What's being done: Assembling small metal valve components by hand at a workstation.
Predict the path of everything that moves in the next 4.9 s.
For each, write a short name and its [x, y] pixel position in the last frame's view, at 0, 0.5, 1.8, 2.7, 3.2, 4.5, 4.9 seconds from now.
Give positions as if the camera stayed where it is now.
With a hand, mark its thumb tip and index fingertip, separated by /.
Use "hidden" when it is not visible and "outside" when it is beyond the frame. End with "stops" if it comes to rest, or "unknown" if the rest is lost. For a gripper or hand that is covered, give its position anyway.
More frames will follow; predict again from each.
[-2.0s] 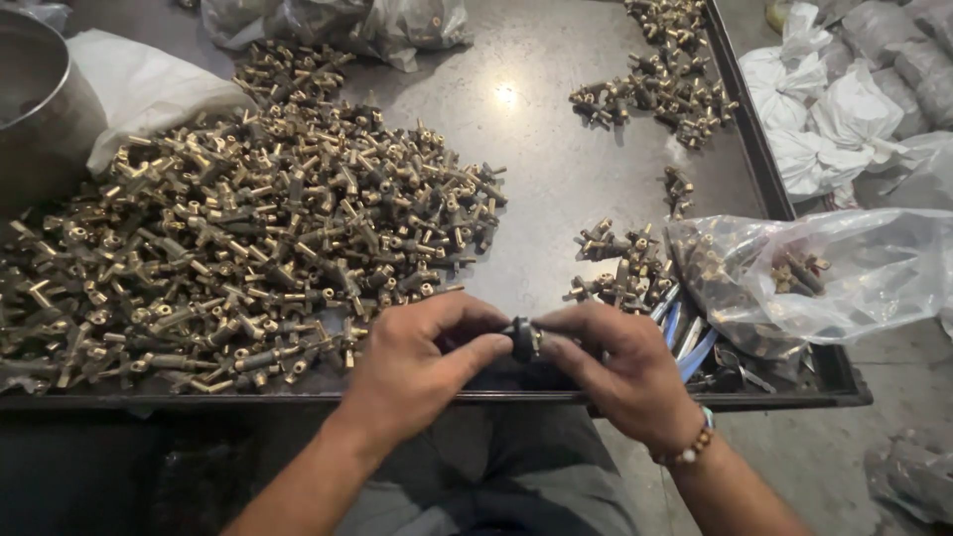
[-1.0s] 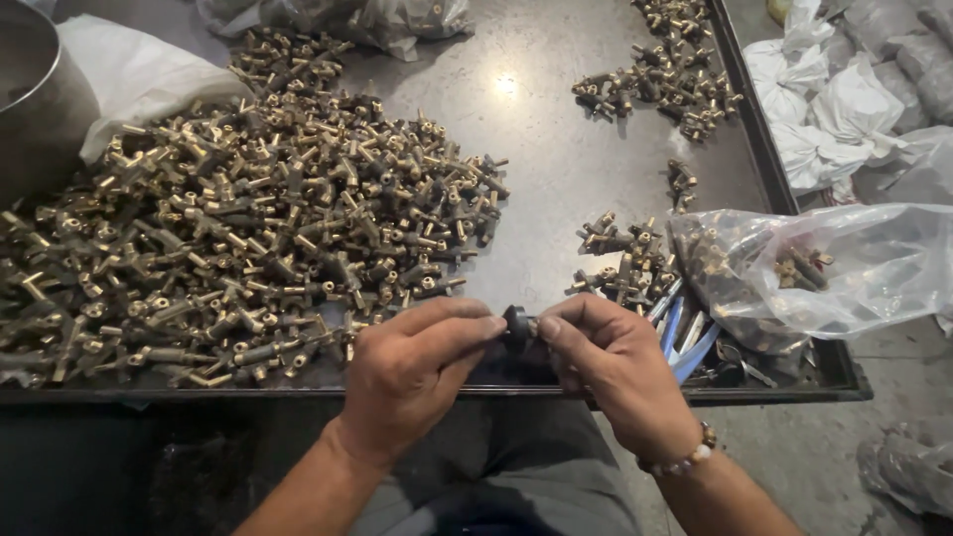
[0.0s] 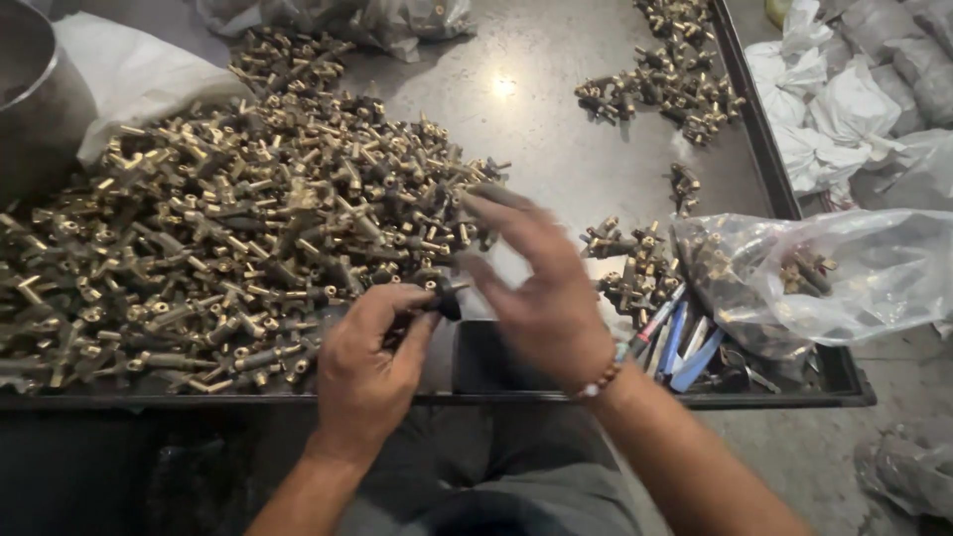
black round knob tool: [445, 304] [461, 311] [526, 321] [516, 340] [469, 318] [528, 334] [512, 341]
small brass valve: hidden hidden [593, 251] [593, 251] [593, 251] [558, 338] [546, 341]
left hand: [431, 315]/[423, 296] [447, 326]/[439, 305] [505, 336]/[510, 313] [490, 359]/[501, 343] [454, 340]/[448, 318] [507, 346]/[509, 326] [492, 345]/[501, 333]
right hand: [463, 263]/[474, 191] [622, 230]/[603, 215] [564, 308]/[541, 326] [554, 323]/[549, 360] [583, 201]/[578, 154] [556, 354]/[548, 329] [552, 355]/[547, 329]

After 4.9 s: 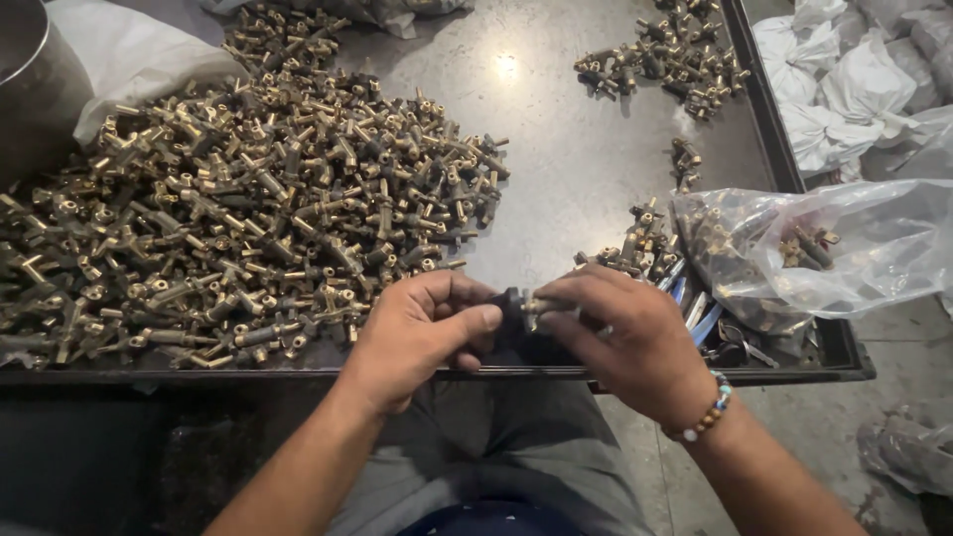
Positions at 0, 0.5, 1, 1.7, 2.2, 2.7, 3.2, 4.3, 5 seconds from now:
black round knob tool: [511, 311] [524, 309] [484, 285] [490, 295] [511, 280] [518, 289] [511, 301] [479, 277] [489, 293]
small brass valve: hidden hidden hidden [609, 216] [561, 275] [554, 294] [540, 300] [532, 239] hidden
left hand: [490, 315]/[499, 304] [501, 325]/[505, 304] [467, 295]/[467, 268] [473, 308]/[469, 285] [489, 294]/[490, 274] [498, 301]/[499, 280] [486, 304]/[491, 278] [466, 294]/[458, 276] [475, 307]/[467, 291]
right hand: [550, 324]/[544, 298] [562, 315]/[554, 330] [547, 186]/[543, 128] [596, 232]/[612, 216] [569, 279]/[562, 263] [566, 288]/[550, 301] [550, 309]/[536, 299] [552, 252]/[530, 244] [639, 219]/[666, 211]

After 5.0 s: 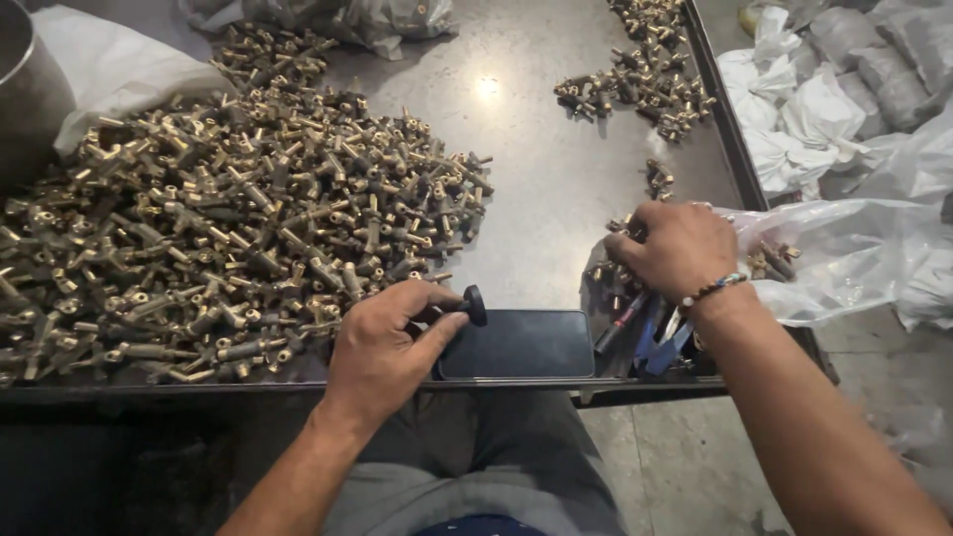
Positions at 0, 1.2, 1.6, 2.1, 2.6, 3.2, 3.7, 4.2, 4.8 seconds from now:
black round knob tool: [474, 305] [503, 294] [500, 302] [490, 316] [497, 315] [467, 298] [475, 308] [482, 304] [521, 307]
small brass valve: [628, 228] [539, 288] [530, 307] [520, 312] [529, 314] hidden hidden hidden hidden
small brass valve: hidden [595, 253] [595, 253] [595, 253] [595, 253] [595, 253] [604, 242] [578, 256] [546, 312]
left hand: [460, 319]/[452, 303] [484, 311]/[485, 288] [481, 318]/[481, 296] [469, 315]/[478, 310] [475, 335]/[480, 313] [452, 313]/[447, 292] [458, 324]/[453, 300] [463, 320]/[461, 299] [501, 327]/[503, 305]
right hand: [613, 236]/[638, 229] [553, 285]/[548, 298] [544, 300]/[537, 313] [529, 325]/[526, 306] [542, 302]/[536, 333] [587, 200]/[588, 172] [593, 243]/[611, 232] [589, 241]/[579, 242] [551, 285]/[539, 308]

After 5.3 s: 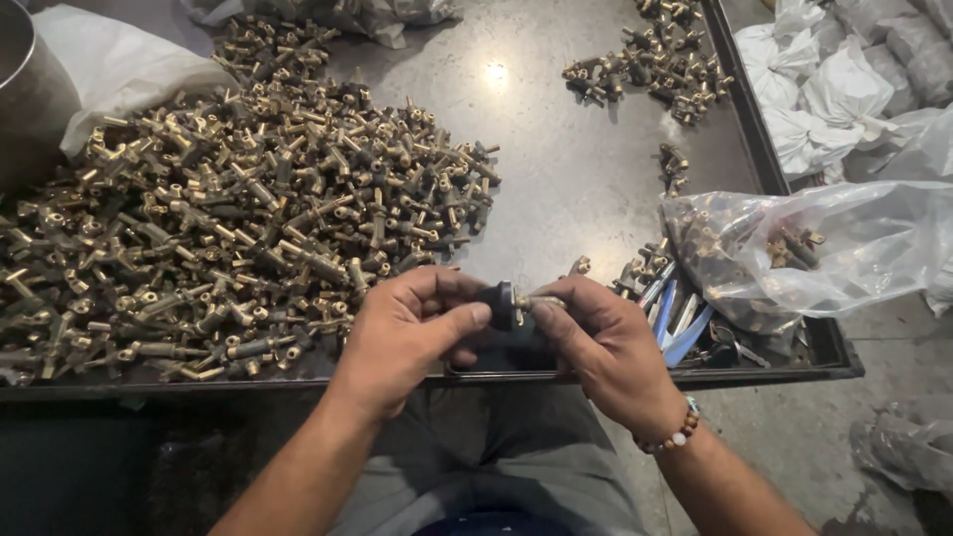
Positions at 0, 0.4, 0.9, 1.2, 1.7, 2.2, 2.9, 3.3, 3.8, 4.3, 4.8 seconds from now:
black round knob tool: [502, 305] [509, 316] [474, 290] [491, 301] [493, 294] [504, 304] [490, 317] [509, 315] [474, 288] [476, 295] [484, 299]
small brass valve: [578, 271] [578, 271] [578, 271] [578, 276] [542, 295] [541, 302] [519, 314] [537, 315] [452, 220] hidden hidden
left hand: [479, 313]/[485, 295] [489, 335]/[490, 311] [457, 307]/[454, 289] [475, 316]/[469, 296] [474, 311]/[474, 293] [486, 323]/[486, 302] [470, 318]/[480, 304] [486, 328]/[490, 305] [450, 313]/[452, 280] [461, 312]/[455, 294] [469, 315]/[464, 298]
right hand: [543, 314]/[531, 312] [551, 308]/[548, 340] [526, 208]/[509, 153] [603, 283]/[571, 262] [562, 304]/[548, 290] [559, 300]/[541, 300] [532, 329]/[522, 308] [542, 318]/[532, 336] [509, 252]/[500, 190] [644, 266]/[632, 242] [623, 279]/[593, 260]

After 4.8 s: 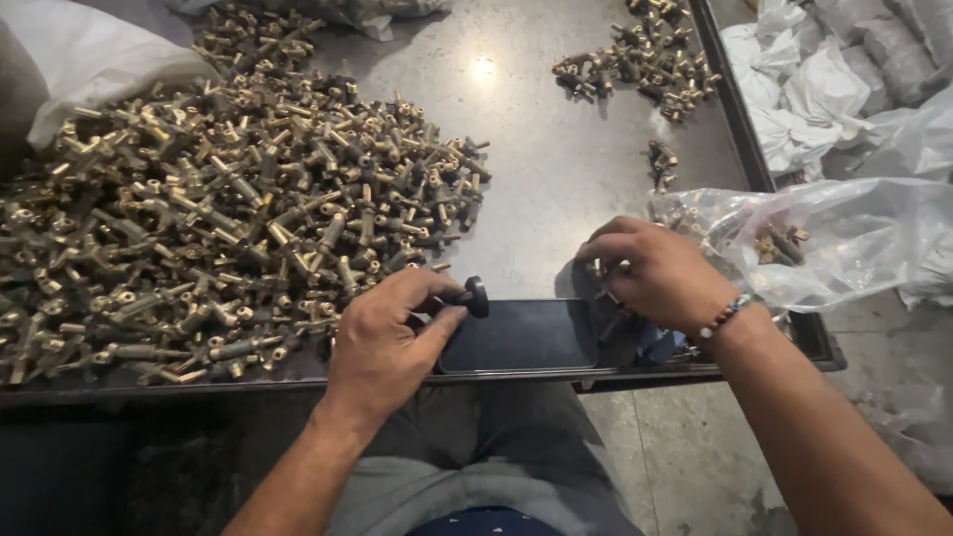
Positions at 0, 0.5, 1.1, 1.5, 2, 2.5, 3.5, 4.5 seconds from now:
black round knob tool: [475, 296] [474, 298] [521, 305] [515, 320] [516, 322] [460, 280] [470, 299] [503, 322]
small brass valve: [608, 268] [609, 243] [549, 305] [540, 319] [538, 325] [506, 217] hidden hidden
small brass valve: hidden hidden [648, 250] [648, 250] [648, 250] [648, 250] [624, 235] [536, 320]
left hand: [460, 313]/[454, 296] [459, 313]/[453, 295] [498, 319]/[504, 298] [495, 329]/[493, 309] [496, 340]/[496, 317] [445, 298]/[440, 279] [457, 317]/[451, 294] [481, 321]/[489, 307]
right hand: [612, 275]/[583, 256] [614, 258]/[612, 244] [561, 308]/[538, 308] [542, 327]/[524, 313] [541, 310]/[538, 342] [532, 245]/[507, 224] [619, 253]/[621, 237] [550, 335]/[550, 313]

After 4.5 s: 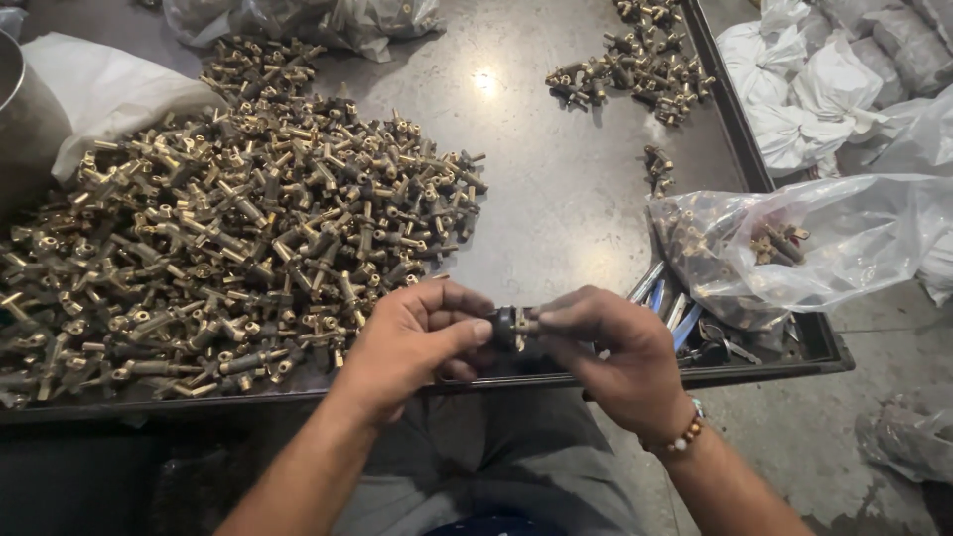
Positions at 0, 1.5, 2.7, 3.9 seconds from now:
black round knob tool: [503, 328] hidden [494, 374] [506, 353]
small brass valve: [533, 325] hidden [529, 376] [544, 349]
left hand: [481, 327]/[490, 314] [459, 330]/[453, 317] [474, 374]/[479, 348] [477, 380]/[481, 345]
right hand: [548, 339]/[547, 318] [454, 387]/[447, 351] [530, 393]/[529, 373] [554, 342]/[539, 354]

